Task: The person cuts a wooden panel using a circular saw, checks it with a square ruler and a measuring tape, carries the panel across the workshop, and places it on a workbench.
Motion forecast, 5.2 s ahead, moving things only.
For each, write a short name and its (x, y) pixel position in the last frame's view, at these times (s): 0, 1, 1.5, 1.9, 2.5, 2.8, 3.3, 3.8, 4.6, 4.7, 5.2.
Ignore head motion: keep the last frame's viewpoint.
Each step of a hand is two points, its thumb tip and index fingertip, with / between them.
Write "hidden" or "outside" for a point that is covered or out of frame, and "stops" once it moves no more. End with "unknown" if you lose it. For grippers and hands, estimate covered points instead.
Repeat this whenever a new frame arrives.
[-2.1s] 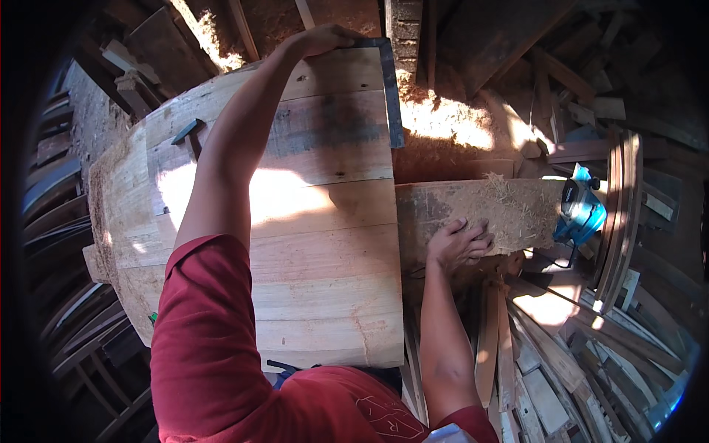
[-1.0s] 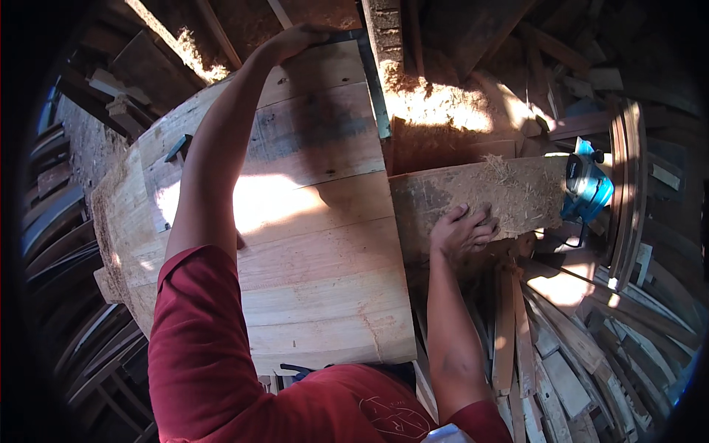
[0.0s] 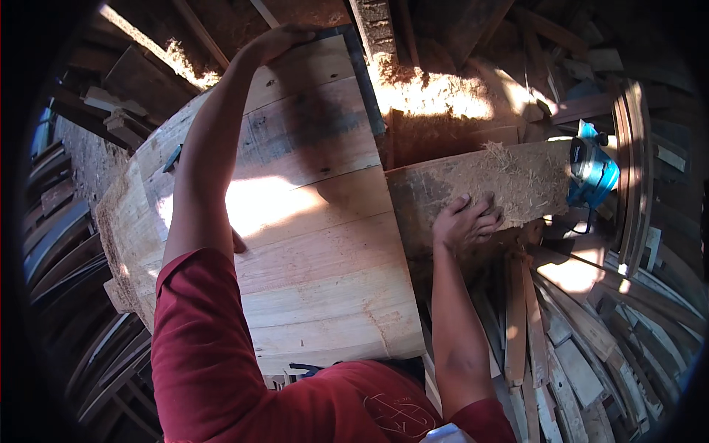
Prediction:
dark metal square ruler: (359, 61) (395, 38) (201, 332) (194, 329) (240, 350) (240, 347) (242, 345) stops
left hand: (314, 35)/(321, 30) (261, 23)/(272, 10) (238, 348)/(233, 338) (224, 338)/(219, 334) (273, 360)/(264, 357) (271, 353)/(264, 351) stops
right hand: (465, 198)/(493, 195) (465, 193)/(492, 192) (476, 179)/(497, 181) (476, 232)/(475, 223) (435, 331)/(437, 325) (421, 325)/(427, 316) (428, 320)/(433, 308) (427, 323)/(432, 311) stops

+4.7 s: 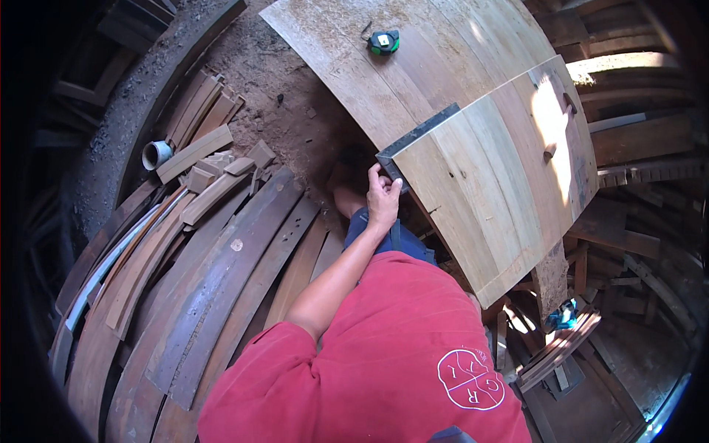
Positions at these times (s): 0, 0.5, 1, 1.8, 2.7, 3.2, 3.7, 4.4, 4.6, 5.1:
dark metal square ruler: (407, 138) (409, 137) (409, 138) (409, 138) (410, 140) (422, 97) stops
green and black tape measure: (383, 42) (383, 42) (383, 42) (383, 42) (383, 42) (383, 42) (396, 40) (432, 190) (425, 192) (502, 297)
left hand: (398, 181)/(384, 165) (398, 180)/(384, 165) (400, 181)/(383, 165) (398, 182)/(382, 168) (404, 186)/(387, 170) (378, 109)/(371, 113) (401, 55)/(401, 35) (427, 176)/(421, 175) (426, 176)/(418, 172) (400, 125)/(391, 124)

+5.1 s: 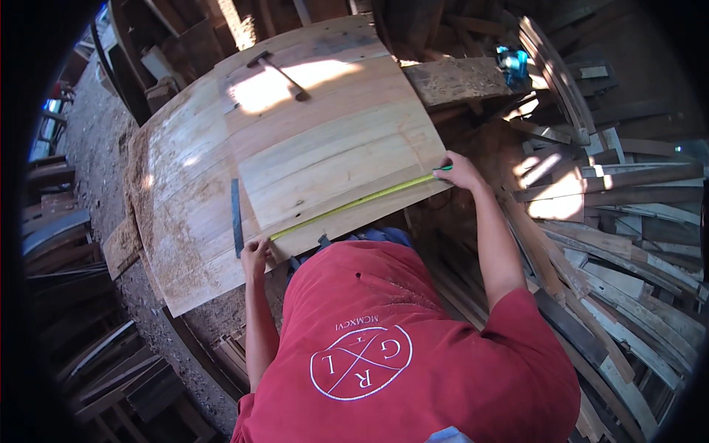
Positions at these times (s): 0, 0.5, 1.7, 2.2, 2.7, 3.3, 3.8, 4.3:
green and black tape measure: (445, 166) (462, 166) (466, 156) (445, 75) (382, 43) (377, 24) (377, 26) (381, 28)
hammer with wooden handle: (280, 74) (280, 74) (280, 74) (275, 73) (327, 124) (326, 117) stops
left hand: (266, 237)/(266, 242) (253, 245)/(253, 249) (255, 212)/(248, 213) (301, 92)/(282, 90) (306, 143)/(286, 122) (303, 148)/(284, 127) (302, 152)/(283, 131) (300, 152)/(279, 134)
right hand: (434, 175)/(443, 168) (458, 172)/(463, 164) (457, 162)/(457, 160) (436, 70)/(436, 70) (373, 42)/(375, 42) (374, 29)/(375, 28) (376, 28)/(376, 27) (375, 34)/(376, 34)

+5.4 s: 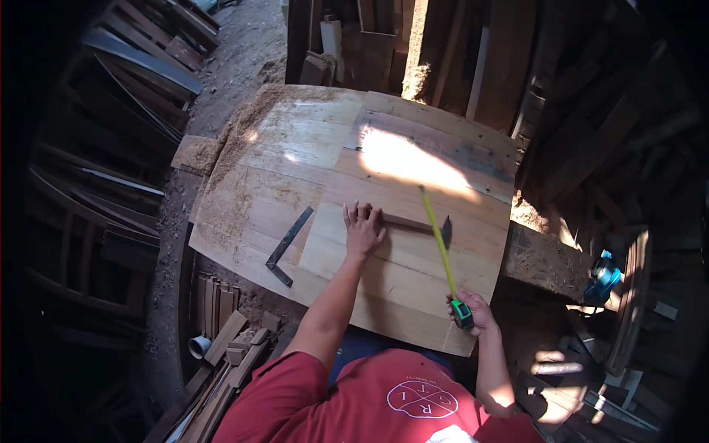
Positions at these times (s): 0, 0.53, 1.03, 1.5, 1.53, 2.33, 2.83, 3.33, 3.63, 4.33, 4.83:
wooden plank panel: (412, 219) (412, 219) (412, 219) (412, 219) (412, 219) (412, 219) (428, 204) (350, 159) (303, 163) (313, 139) (247, 162)
green and black tape measure: (462, 315) (460, 341) (476, 330) (530, 276) stops
hammer with wooden handle: (412, 225) (281, 245) (259, 247) stops
left hand: (382, 227)/(379, 209) (283, 272)/(273, 273) (282, 276)/(264, 269) (286, 321)/(270, 314) (286, 323)/(270, 316) (328, 311)/(321, 279) (332, 308)/(320, 275) (313, 302)/(305, 269) (259, 292)/(253, 254) (242, 301)/(234, 285) (168, 300)/(166, 292)
right hand: (457, 291)/(449, 297) (461, 311)/(454, 315) (483, 304)/(473, 308) (517, 265)/(531, 268) (519, 264)/(533, 266) (475, 294)/(475, 297) (534, 297)/(518, 300) (244, 313)/(269, 228) (187, 267)/(230, 167) (253, 202)/(275, 172) (234, 239)/(260, 202)

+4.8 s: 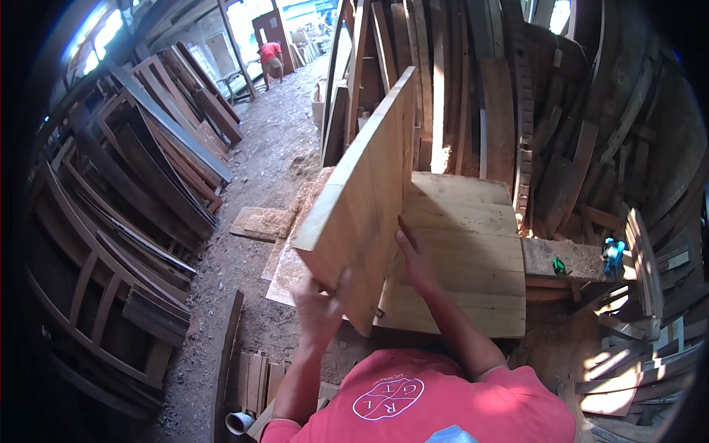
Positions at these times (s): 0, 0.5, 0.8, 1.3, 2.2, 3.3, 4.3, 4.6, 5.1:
wooden plank panel: (363, 205) (311, 222) (313, 228) (298, 206) (225, 227) (157, 220) (172, 181) (176, 170) (192, 174)
left hand: (347, 272)/(334, 273) (191, 287)/(188, 281) (186, 303)/(191, 298) (156, 246)/(167, 250) (108, 285)/(114, 283) (73, 246)/(77, 255) (99, 194)/(104, 199) (104, 178)/(109, 182) (133, 160)/(139, 163)
right hand: (397, 232)/(401, 217) (379, 214)/(393, 194) (400, 185)/(411, 171) (462, 131)/(461, 128) (288, 102)/(303, 84) (199, 130)/(204, 127) (182, 130)/(194, 124) (178, 125)/(193, 116) (222, 123)/(235, 118)

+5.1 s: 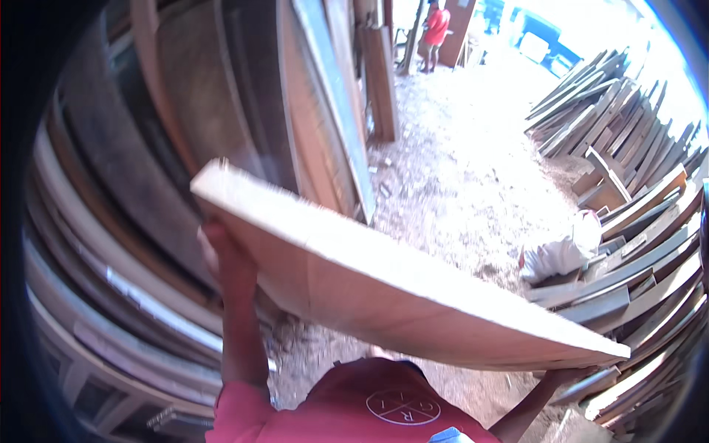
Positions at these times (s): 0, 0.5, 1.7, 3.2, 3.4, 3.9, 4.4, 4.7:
wooden plank panel: (399, 305) (458, 161) (467, 74) (415, 14) (406, 10) (387, 4) (383, 10) (382, 21)
left hand: (195, 223)/(218, 207) (327, 91)/(333, 85) (407, 32)/(403, 33) outside outside outside outside/(349, 0) (362, 8)/(360, 14)
right hand: (596, 367)/(601, 351) (597, 258)/(599, 255) unknown

